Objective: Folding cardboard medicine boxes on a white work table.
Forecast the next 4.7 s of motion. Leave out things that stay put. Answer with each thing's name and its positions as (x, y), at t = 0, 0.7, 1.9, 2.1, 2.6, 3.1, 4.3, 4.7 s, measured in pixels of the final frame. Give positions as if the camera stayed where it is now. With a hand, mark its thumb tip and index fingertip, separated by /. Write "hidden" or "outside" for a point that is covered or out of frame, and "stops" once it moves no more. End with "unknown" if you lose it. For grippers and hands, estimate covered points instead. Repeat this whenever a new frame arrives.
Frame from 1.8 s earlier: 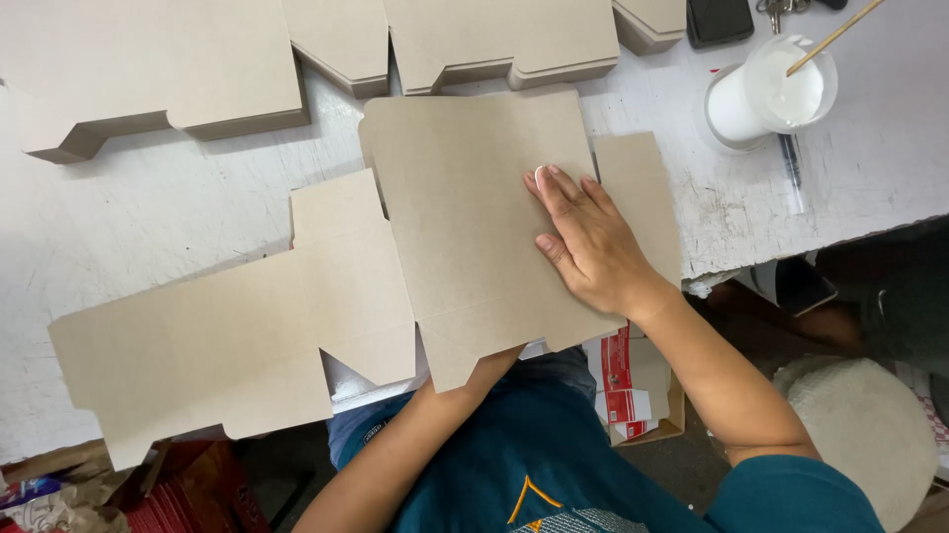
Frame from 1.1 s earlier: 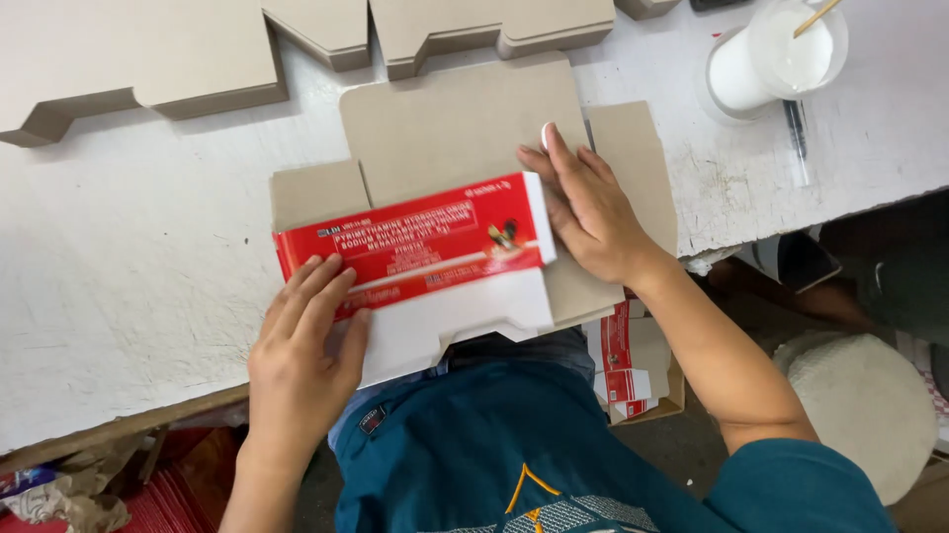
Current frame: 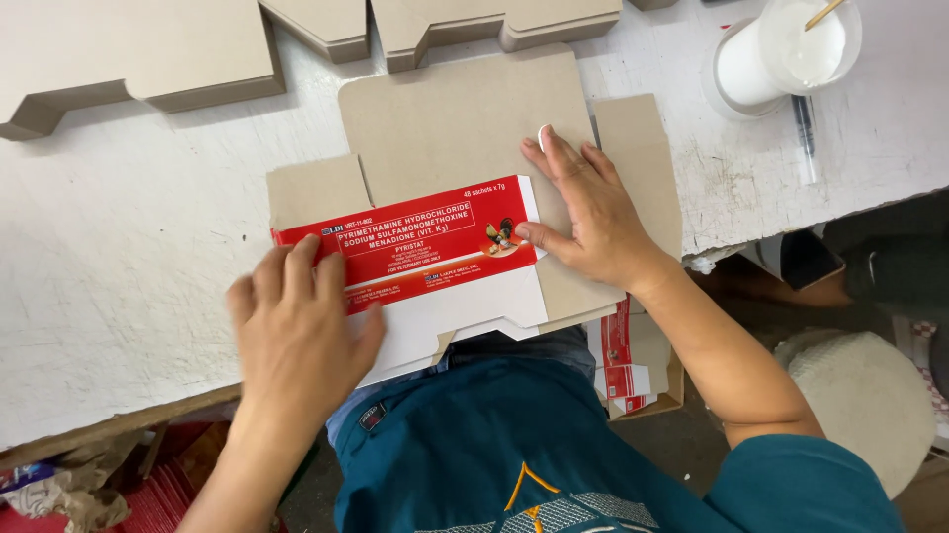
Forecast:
red and white cardboard medicine box: (311, 9) (311, 9) (311, 9) (311, 9) (311, 9) (311, 9) outside (332, 75)
left hand: (374, 309)/(327, 259) (477, 339)/(449, 233) (478, 339)/(452, 234) (477, 339)/(451, 236) (473, 340)/(451, 232) (387, 323)/(320, 256) (548, 287)/(533, 218) (548, 287)/(532, 218)
right hand: (517, 233)/(547, 127) (578, 197)/(555, 137) (568, 212)/(529, 188) (589, 205)/(554, 197) (590, 215)/(588, 153) (555, 230)/(568, 160) (466, 25)/outside unknown

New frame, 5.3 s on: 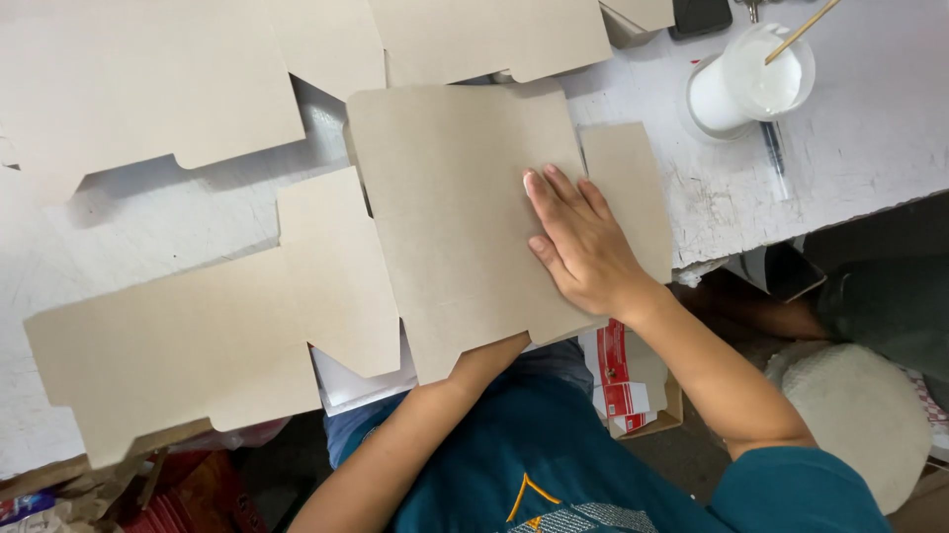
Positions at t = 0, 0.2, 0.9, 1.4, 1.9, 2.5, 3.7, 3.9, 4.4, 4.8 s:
red and white cardboard medicine box: (408, 259) (413, 261) (420, 263) (456, 248) stops
left hand: (538, 307)/(534, 275) (535, 308)/(533, 281) (363, 368)/(316, 323) (375, 338)/(334, 287) (381, 333)/(339, 282) (484, 362)/(441, 237) (481, 356)/(450, 248) stops
right hand: (533, 242)/(534, 177) (533, 241)/(534, 176) (534, 232)/(545, 162) (515, 265)/(553, 160) (516, 271)/(551, 162) (701, 130)/(763, 70) (581, 235)/(561, 216) (546, 228)/(526, 211) (560, 231)/(531, 217) (678, 229)/(658, 191)

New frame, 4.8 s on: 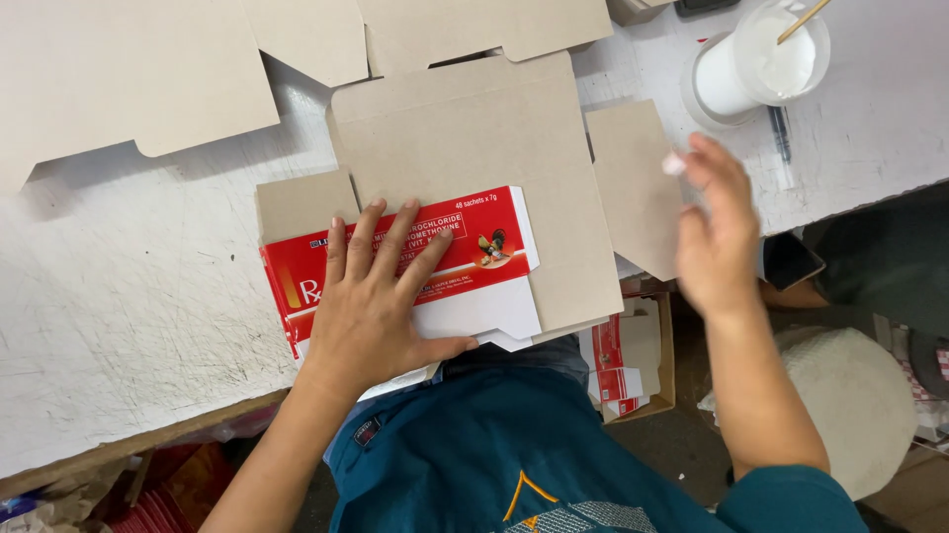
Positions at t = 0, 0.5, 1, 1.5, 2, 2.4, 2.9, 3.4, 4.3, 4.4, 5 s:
red and white cardboard medicine box: (449, 231) (442, 230) (442, 227) (435, 237) (438, 240) (433, 243) (340, 382) hidden hidden hidden hidden
red and white cardboard medicine box: (304, 27) (304, 27) (304, 27) (304, 27) (304, 27) outside (400, 255) (407, 247) (450, 232) (452, 232) (458, 226)
left hand: (478, 353)/(445, 235) (467, 352)/(427, 232) (371, 328)/(309, 269) (519, 291)/(494, 219) (544, 286)/(522, 216) (541, 288)/(517, 222) (537, 287)/(536, 243) (404, 339)/(395, 306) (369, 343)/(311, 275) (370, 345)/(303, 276) (480, 338)/(436, 218)
right hand: (683, 214)/(663, 174) (549, 231)/(561, 164) (551, 230)/(563, 162) (544, 231)/(558, 161) (477, 53)/outside (513, 20)/outside (544, 232)/(555, 163) (537, 223)/(552, 156) (513, 250)/(572, 142) (514, 253)/(570, 143) (550, 225)/(606, 117)

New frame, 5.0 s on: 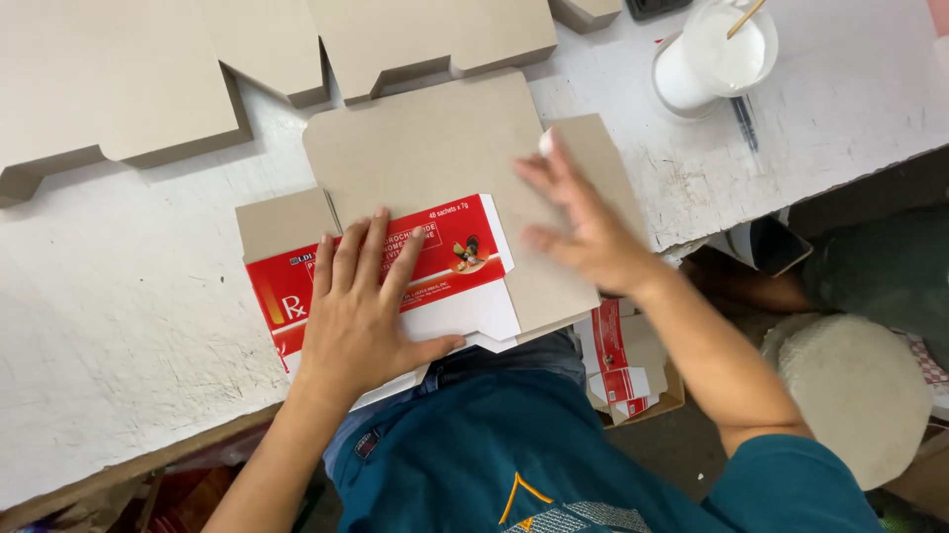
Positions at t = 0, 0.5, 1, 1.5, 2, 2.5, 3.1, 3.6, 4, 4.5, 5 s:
red and white cardboard medicine box: (433, 240) (431, 241) (427, 241) (421, 244) (419, 244) (420, 239) (417, 252) (418, 242) (421, 247) (416, 252) (411, 256)
red and white cardboard medicine box: (264, 30) (264, 30) (264, 30) (264, 30) (264, 30) (264, 30) (264, 30) (264, 30) (264, 30) (264, 30) (216, 16)
left hand: (465, 347)/(412, 234) (466, 357)/(404, 236) (464, 350)/(415, 239) (459, 352)/(426, 248) (462, 354)/(426, 249) (461, 356)/(426, 248) (337, 323)/(298, 276) (371, 344)/(307, 291) (377, 334)/(310, 285) (524, 292)/(500, 224) (521, 295)/(496, 224)
right hand: (523, 232)/(565, 125) (689, 100)/(731, 64) (724, 97)/(728, 74) (514, 219)/(492, 203) (521, 223)/(494, 215) (659, 192)/(644, 136) (526, 241)/(532, 173) (524, 242)/(532, 171) (522, 240)/(531, 171) (515, 140)/(488, 67) (413, 3)/outside

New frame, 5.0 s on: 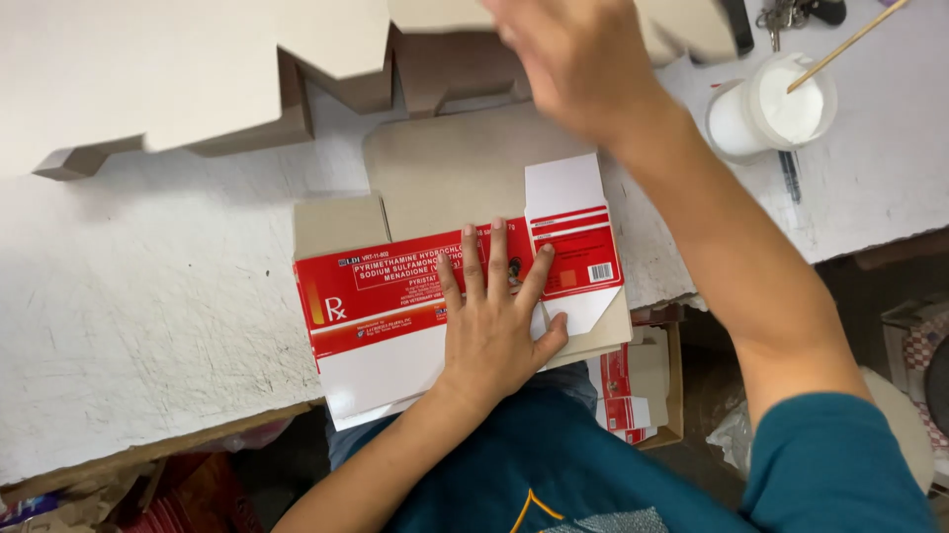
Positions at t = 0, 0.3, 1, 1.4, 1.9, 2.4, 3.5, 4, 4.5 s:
red and white cardboard medicine box: (460, 265) (347, 396) (364, 396) hidden hidden hidden hidden hidden hidden
red and white cardboard medicine box: (329, 22) (423, 288) (426, 272) (426, 259) (473, 255) stops
left hand: (561, 317)/(546, 245) (544, 323)/(539, 288) (549, 318)/(546, 289) (416, 370)/(408, 338) (406, 351)/(372, 288) (405, 352)/(373, 291) (497, 362)/(475, 253) (501, 364)/(475, 255) (494, 374)/(476, 253)
right hand: (511, 29)/outside (548, 329)/(513, 298) (558, 244)/(566, 179) (556, 244)/(566, 178) (546, 261)/(592, 163) (534, 279)/(584, 166) (568, 242)/(548, 223) (580, 271)/(551, 256) (734, 234)/(729, 174)

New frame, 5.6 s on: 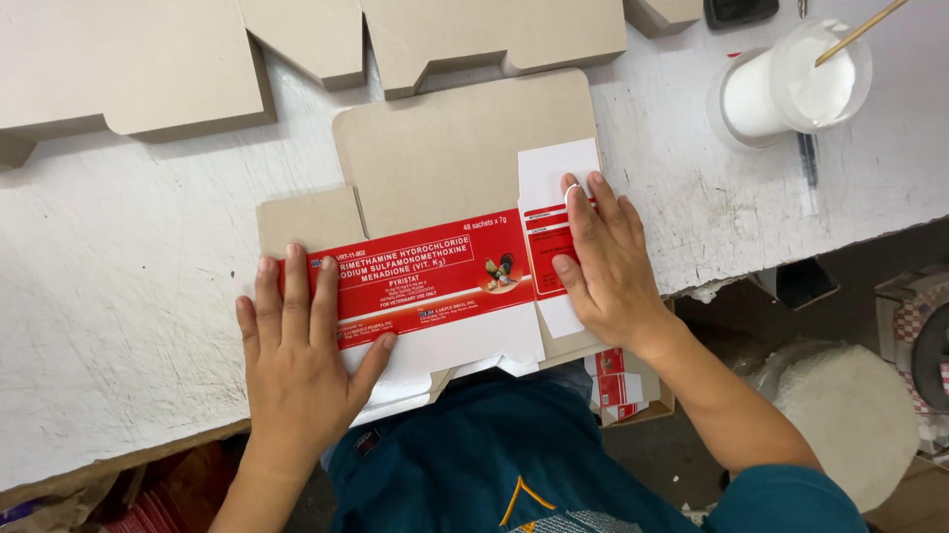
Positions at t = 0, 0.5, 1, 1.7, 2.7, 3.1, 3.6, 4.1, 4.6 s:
red and white cardboard medicine box: (449, 252) (441, 252) (443, 261) (339, 393) hidden hidden hidden hidden hidden
red and white cardboard medicine box: (301, 21) (301, 21) outside (411, 276) (451, 257) (459, 250) (458, 251) (459, 243) (462, 238)
left hand: (392, 335)/(323, 266) (554, 315)/(543, 242) (549, 318)/(535, 244) (528, 305)/(525, 266) (379, 386)/(346, 310) (372, 359)/(340, 293) (409, 318)/(363, 257) (480, 355)/(455, 258) (482, 358)/(439, 235)
right hand: (556, 257)/(576, 187) (549, 250)/(578, 171) (465, 48)/outside (554, 262)/(560, 195) (554, 227)/(592, 139) (519, 271)/(591, 147) (517, 271)/(579, 149) (576, 233)/(654, 119) (742, 125)/(797, 91)

